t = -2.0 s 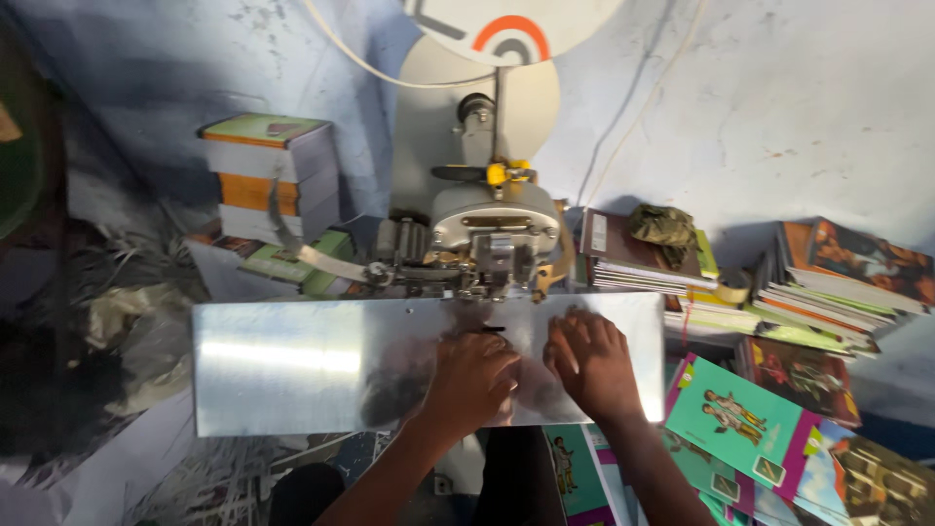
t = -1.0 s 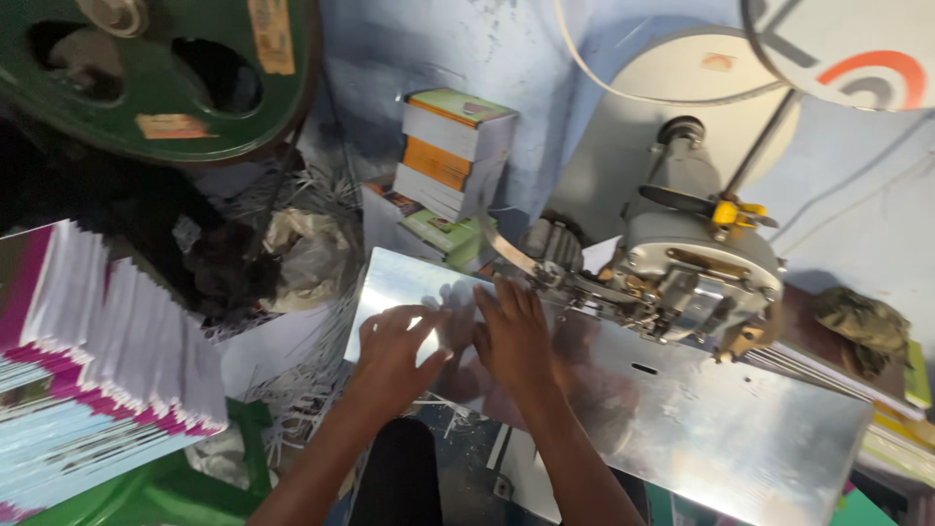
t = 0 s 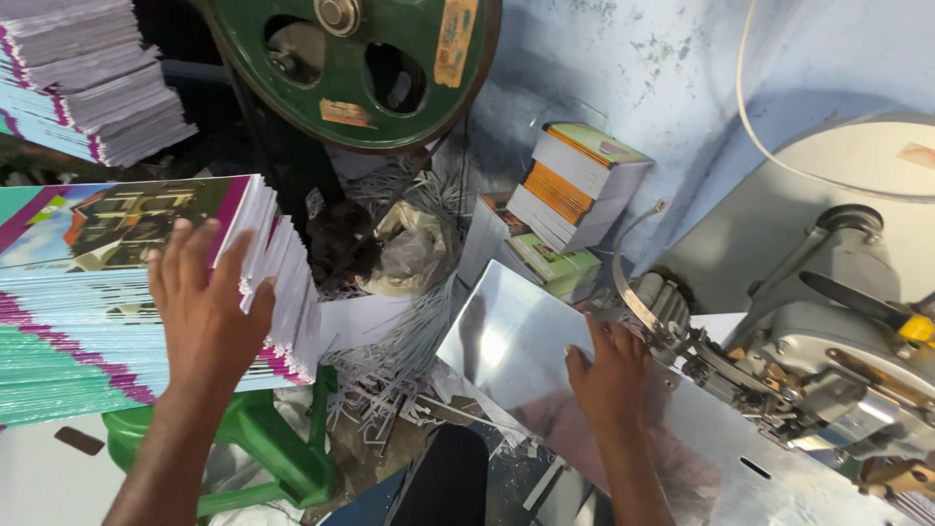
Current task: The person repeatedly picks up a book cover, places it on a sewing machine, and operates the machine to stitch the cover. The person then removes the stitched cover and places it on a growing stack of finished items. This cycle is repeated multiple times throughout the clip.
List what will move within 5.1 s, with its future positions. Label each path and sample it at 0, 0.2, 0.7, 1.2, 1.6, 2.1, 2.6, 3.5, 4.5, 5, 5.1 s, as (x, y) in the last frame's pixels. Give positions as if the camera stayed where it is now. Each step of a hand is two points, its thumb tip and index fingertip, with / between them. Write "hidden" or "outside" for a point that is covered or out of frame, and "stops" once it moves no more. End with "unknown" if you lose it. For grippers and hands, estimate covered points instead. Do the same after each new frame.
teal and blue booklet with purple bands: (58, 224) (58, 224) (3, 230) (11, 230) (71, 237) (174, 246) (217, 249) (250, 259) (370, 298) (419, 310) (420, 311)
left hand: (268, 283)/(245, 235) (242, 283)/(196, 231) (238, 283)/(209, 243) (227, 272)/(224, 255) (289, 291)/(285, 281) (389, 312)/(392, 304) (374, 266)/(366, 254) (350, 230)/(336, 206) (385, 234)/(365, 230) (332, 218)/(288, 202) (328, 219)/(281, 194)
right hand: (570, 350)/(589, 316) (569, 350)/(587, 315) (570, 348)/(589, 312) (569, 347)/(589, 312) (544, 324)/(561, 300) (410, 281)/(396, 302) (420, 298)/(413, 283) (442, 313)/(465, 278) (548, 380)/(536, 379) (603, 404)/(590, 404) (604, 405)/(593, 403)

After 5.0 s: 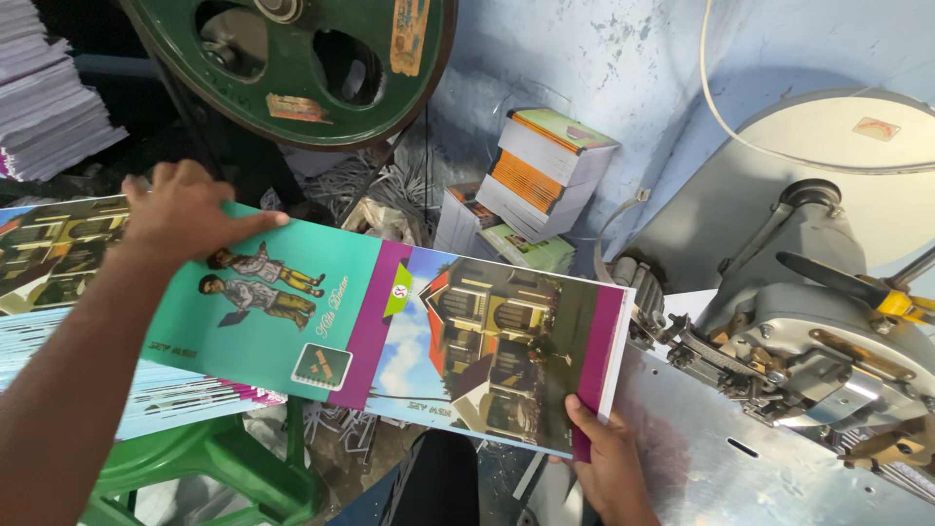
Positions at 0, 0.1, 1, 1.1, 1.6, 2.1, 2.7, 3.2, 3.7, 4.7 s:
teal and blue booklet with purple bands: (373, 324) (373, 324) (386, 297) (384, 315) (410, 329) (393, 337) (372, 278) (362, 243) (352, 235) (443, 327)
left hand: (277, 226)/(227, 210) (272, 227)/(218, 202) (168, 212)/(173, 186) (183, 207)/(183, 190) (240, 209)/(243, 191) (245, 206)/(247, 188) (222, 163)/(225, 141) (220, 137)/(223, 117) (216, 142)/(219, 124) (349, 208)/(355, 198)
right hand: (575, 401)/(563, 401) (577, 402)/(565, 400) (625, 407)/(591, 402) (633, 408)/(584, 407) (646, 445)/(644, 431) (630, 473)/(628, 439) (581, 409)/(565, 380) (556, 392)/(544, 356) (539, 385)/(530, 352) (627, 406)/(637, 421)

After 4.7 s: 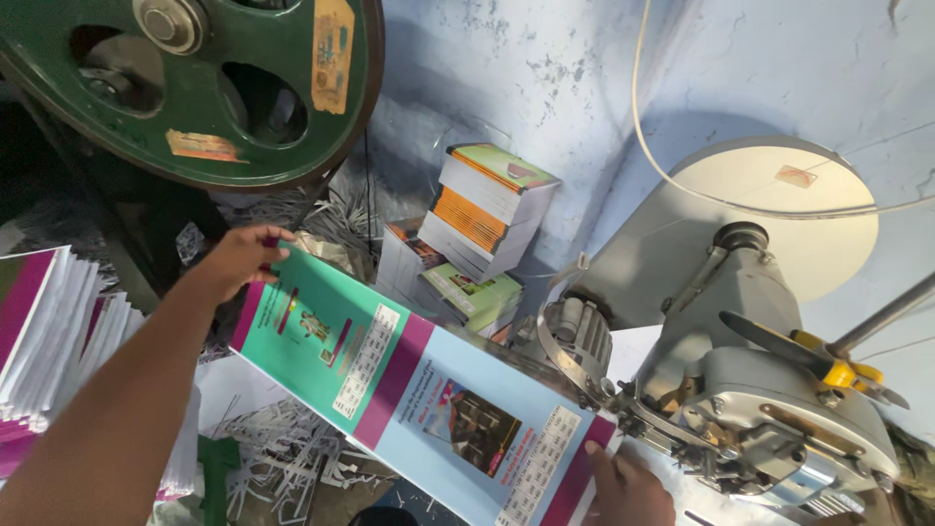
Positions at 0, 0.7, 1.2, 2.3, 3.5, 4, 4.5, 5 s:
teal and blue booklet with purple bands: (394, 380) (456, 421) (489, 431) (504, 440) (561, 469) (584, 484) (620, 502) (626, 505)
left hand: (286, 253)/(293, 241) (346, 294)/(351, 283) (373, 302)/(378, 291) (385, 305)/(389, 293) (431, 333)/(430, 311) (450, 342)/(448, 319) (479, 358)/(478, 335) (485, 361)/(480, 330)
right hand: (591, 451)/(602, 464) (667, 489)/(683, 516) (702, 499)/(730, 467) (724, 514)/(750, 475) outside/(824, 510) (728, 514)/(754, 477) (743, 521)/(769, 486) (747, 519)/(774, 501)

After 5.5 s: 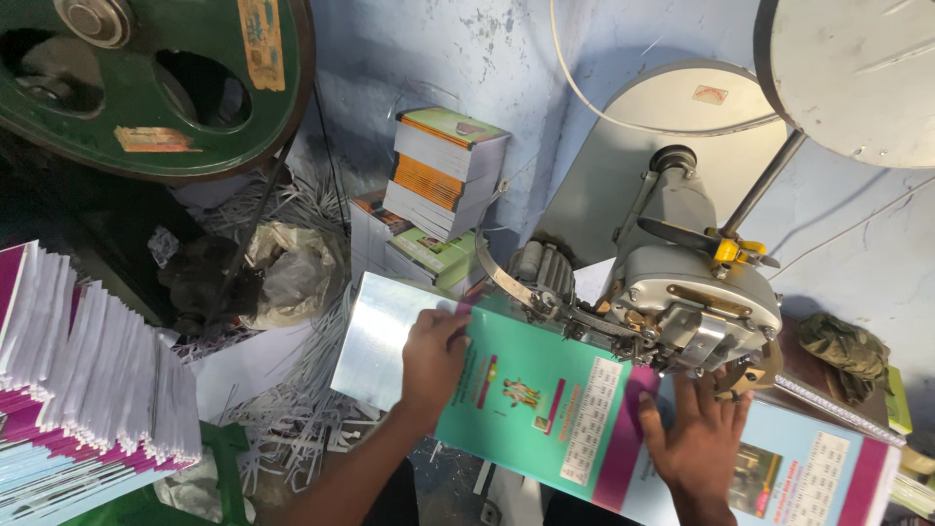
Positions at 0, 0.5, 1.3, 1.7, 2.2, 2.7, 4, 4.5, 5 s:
teal and blue booklet with purple bands: (625, 435) (663, 449) (699, 465) (730, 477) (740, 486) (793, 483) outside outside outside
left hand: (462, 338)/(467, 318) (491, 354)/(499, 332) (517, 367)/(533, 347) (543, 377)/(561, 355) (552, 380)/(571, 356) (577, 393)/(601, 369) (609, 429)/(631, 394) (641, 428)/(678, 400) (675, 434)/(702, 400)
right hand: (643, 404)/(681, 371) (660, 413)/(699, 375) (639, 409)/(680, 377) (669, 421)/(708, 377) (681, 422)/(714, 380) (650, 421)/(685, 374) (740, 461)/(750, 395) (857, 517)/(842, 431) outside/(903, 502)

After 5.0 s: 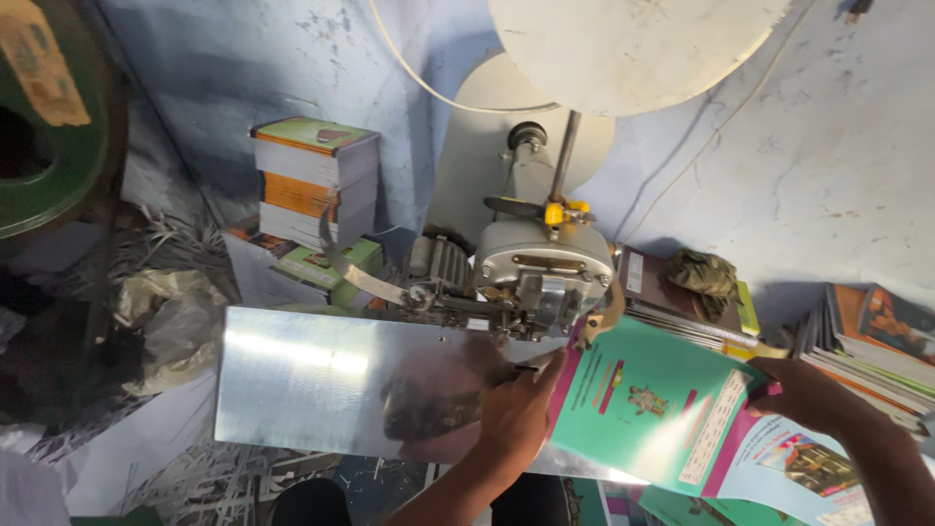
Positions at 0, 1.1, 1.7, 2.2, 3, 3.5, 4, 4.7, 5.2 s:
teal and blue booklet with purple bands: (735, 435) outside outside outside outside outside outside hidden hidden
left hand: (546, 386)/(560, 349) (596, 438)/(578, 359) (589, 440)/(576, 361) (590, 436)/(576, 358) (547, 421)/(556, 369) (484, 411)/(489, 370) (409, 397)/(404, 364) (244, 426)/(229, 391) (0, 473)/outside
right hand: (747, 409)/(747, 389) outside outside outside/(857, 508) (661, 383)/(679, 344) (560, 379)/(570, 342) (447, 370)/(439, 346) (311, 358)/(311, 315) (311, 363)/(310, 318)

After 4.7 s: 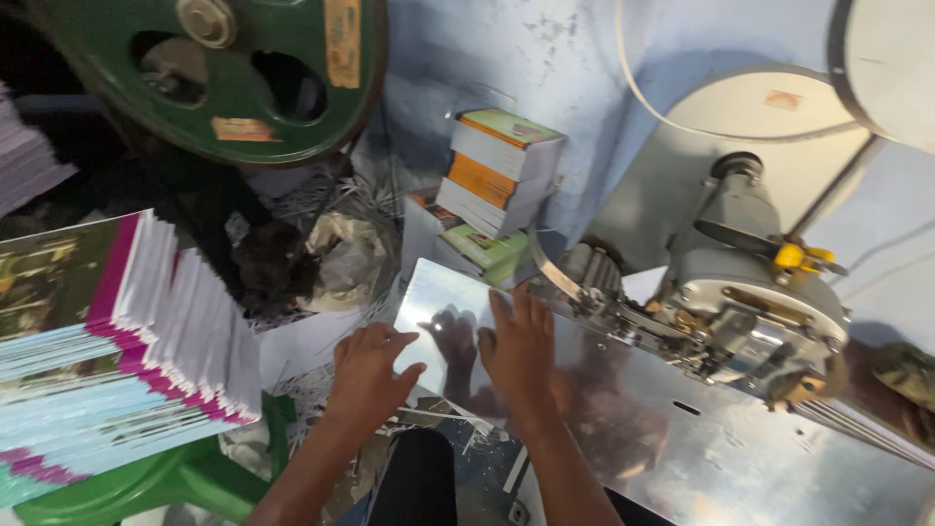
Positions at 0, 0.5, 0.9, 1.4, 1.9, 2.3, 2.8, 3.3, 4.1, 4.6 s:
teal and blue booklet with purple bands: (51, 278) (51, 278) (51, 278) outside outside (44, 295) (115, 300) (140, 302) (142, 301) (161, 302)
left hand: (419, 369)/(414, 335) (266, 340)/(249, 309) (158, 346)/(71, 304) (129, 332)/(72, 301) (151, 336)/(143, 306) (275, 333)/(266, 301) (344, 349)/(328, 315) (260, 244)/(248, 224) (268, 247)/(246, 235) (289, 251)/(267, 236)
right hand: (482, 330)/(494, 292) (481, 335)/(494, 294) (481, 334)/(493, 294) (480, 332)/(492, 293) (481, 329)/(495, 292) (408, 293)/(421, 284) (349, 301)/(343, 292) (363, 311)/(359, 288) (364, 320)/(387, 276) (376, 337)/(375, 339)

